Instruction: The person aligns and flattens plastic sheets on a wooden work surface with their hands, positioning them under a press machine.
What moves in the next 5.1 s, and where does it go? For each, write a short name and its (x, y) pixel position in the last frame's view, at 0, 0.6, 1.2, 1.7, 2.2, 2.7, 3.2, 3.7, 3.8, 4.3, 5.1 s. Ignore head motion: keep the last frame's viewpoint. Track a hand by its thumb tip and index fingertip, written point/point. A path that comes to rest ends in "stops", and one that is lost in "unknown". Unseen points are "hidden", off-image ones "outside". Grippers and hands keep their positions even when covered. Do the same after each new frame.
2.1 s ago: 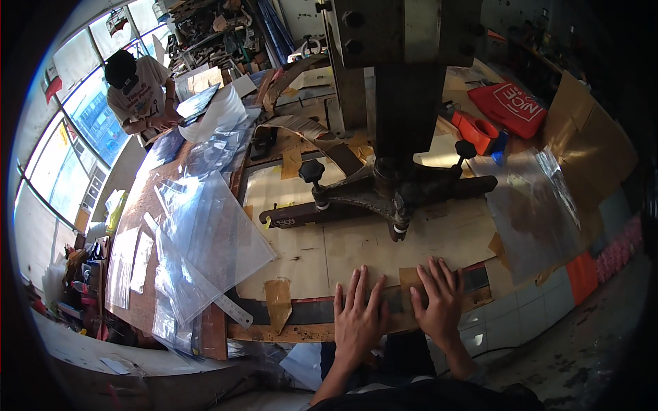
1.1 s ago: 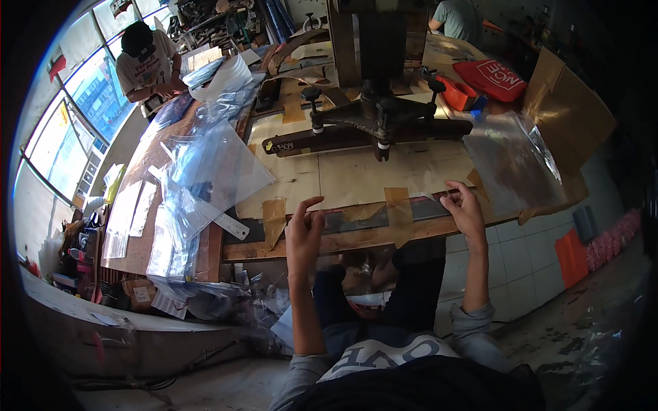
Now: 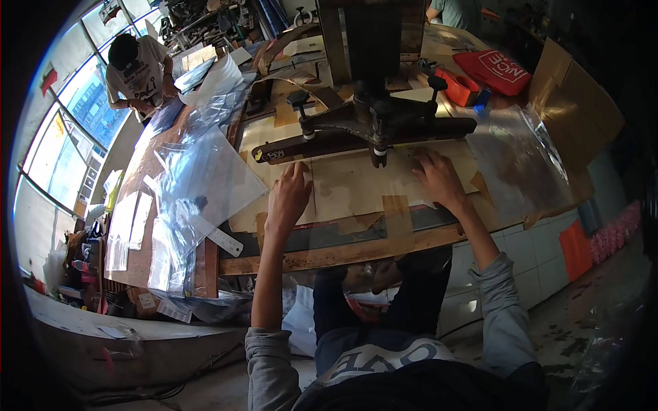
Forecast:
clear plastic sheet: (370, 216) (370, 213) (373, 223) (379, 227) (376, 216) stops
left hand: (305, 181)/(298, 170) (315, 197)/(319, 172) (320, 211)/(321, 194) (340, 232)/(328, 201) (332, 202)/(320, 175) (332, 197)/(320, 172) (332, 193)/(322, 169) (334, 194)/(323, 170) (334, 193)/(323, 169) (330, 191)/(324, 166) (325, 187)/(322, 166)
right hand: (415, 170)/(416, 156) (427, 182)/(419, 161) (433, 188)/(427, 178) (429, 217)/(435, 193) (413, 182)/(419, 159) (414, 177)/(417, 156) (415, 174)/(417, 155) (418, 174)/(420, 157) (420, 174)/(421, 157) (419, 172)/(421, 155) (416, 170)/(418, 154)

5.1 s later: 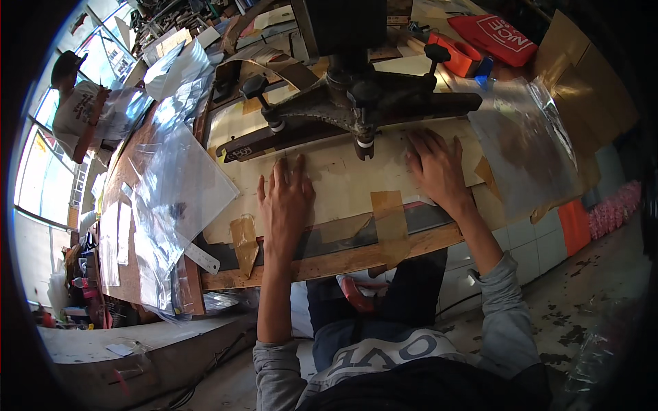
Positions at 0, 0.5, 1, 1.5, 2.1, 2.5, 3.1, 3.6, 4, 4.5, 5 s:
left hand: (304, 181)/(299, 157) (304, 181)/(300, 157) (307, 181)/(301, 156) (307, 178)/(301, 154) (333, 216)/(321, 182) (333, 212)/(322, 180) (331, 204)/(318, 171) unknown
right hand: (411, 154)/(413, 135) (413, 156)/(415, 137) (417, 154)/(417, 135) (418, 152)/(417, 136) (414, 195)/(427, 165) (413, 193)/(427, 163) (411, 189)/(425, 159) (410, 188)/(424, 161) (409, 187)/(423, 159) (406, 195)/(421, 164) (404, 181)/(418, 154)

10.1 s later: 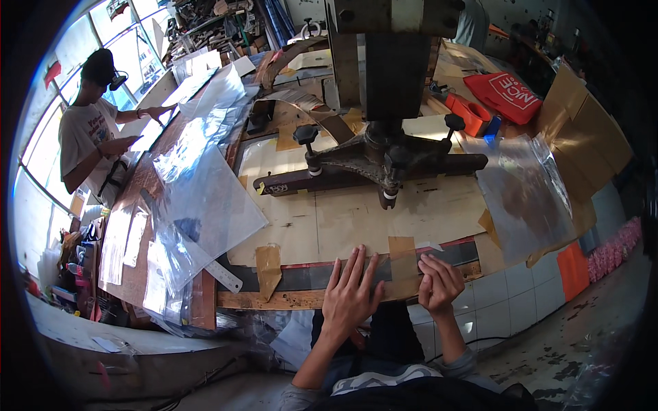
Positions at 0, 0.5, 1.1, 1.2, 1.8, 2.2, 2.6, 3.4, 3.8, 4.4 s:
clear plastic sheet: (386, 252) (384, 252) (385, 251) (385, 252) (385, 252) (384, 259) (369, 279) (365, 307) (369, 280) (385, 255)
right hand: (427, 273)/(423, 264) (428, 274)/(423, 265) (429, 276)/(423, 266) (429, 276)/(424, 266) (428, 273)/(423, 264) (427, 271)/(424, 263) (376, 310)/(386, 279) (399, 364)/(395, 353) (405, 357)/(403, 337) (484, 207)/(480, 211)

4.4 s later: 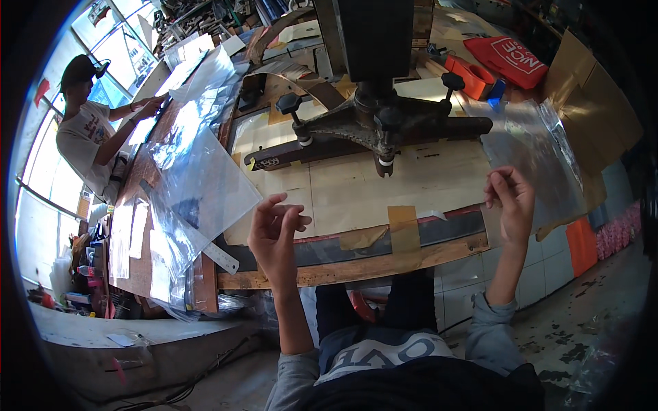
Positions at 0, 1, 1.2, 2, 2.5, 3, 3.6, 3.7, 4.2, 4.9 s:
clear plastic sheet: (386, 226) (378, 205) (378, 207) (403, 199) (494, 204) (496, 49) (474, 32) stops
left hand: (293, 208)/(281, 192) (262, 181)/(255, 171) (264, 182)/(257, 171) (303, 190)/(300, 182) (384, 230)/(382, 217) (324, 248)/(322, 245) (325, 250)/(327, 248) (325, 251)/(326, 249) (327, 250)/(329, 247) (501, 252)/(500, 224)
right hand: (491, 174)/(486, 178) (495, 154)/(472, 154) (494, 158)/(469, 154) (506, 272)/(498, 238) (569, 245)/(573, 231) (546, 89)/(552, 84) (510, 111)/(517, 106) (503, 152)/(512, 137) (512, 210)/(521, 206) (513, 215)/(518, 212)

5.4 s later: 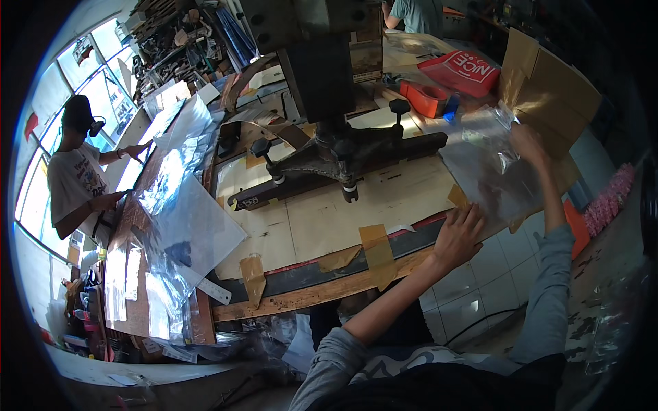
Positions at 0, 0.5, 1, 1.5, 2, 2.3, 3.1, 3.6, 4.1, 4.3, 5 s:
clear plastic sheet: (493, 164) (511, 123) (371, 267) (375, 293) (372, 301) (361, 264) (359, 252) stops
left hand: (480, 245)/(484, 214) (488, 248)/(488, 214) (351, 283)/(334, 256) (317, 291)/(288, 264) (314, 285)/(311, 265) (304, 260)/(291, 242) (315, 259)/(303, 241) (311, 258)/(300, 240) unknown
right hand: (514, 133)/(517, 132) (583, 126)/(578, 110) (387, 349)/(380, 327) (421, 274)/(423, 236) (413, 263)/(416, 232) unknown

